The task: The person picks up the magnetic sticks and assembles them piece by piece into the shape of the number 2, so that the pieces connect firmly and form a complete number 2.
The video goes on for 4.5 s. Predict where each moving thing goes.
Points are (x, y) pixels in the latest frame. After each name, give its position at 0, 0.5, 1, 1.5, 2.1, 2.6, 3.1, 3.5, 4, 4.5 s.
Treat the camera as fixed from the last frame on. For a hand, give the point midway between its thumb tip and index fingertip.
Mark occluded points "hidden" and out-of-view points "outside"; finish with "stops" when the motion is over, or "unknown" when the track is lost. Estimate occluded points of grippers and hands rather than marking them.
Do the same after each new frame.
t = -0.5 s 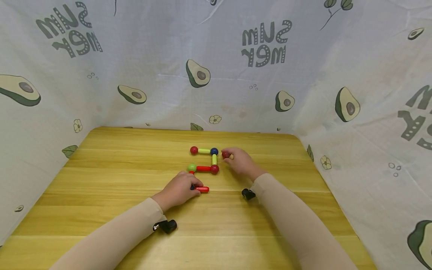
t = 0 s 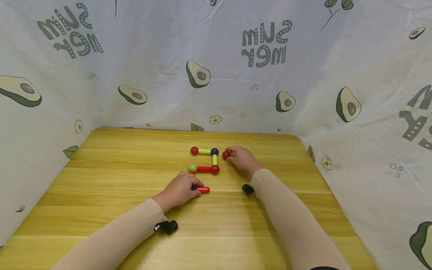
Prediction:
red magnetic ball: (226, 155) (228, 157) (231, 162) (229, 173) (220, 181) stops
right hand: (234, 154) (236, 157) (239, 163) (236, 175) (227, 184) stops

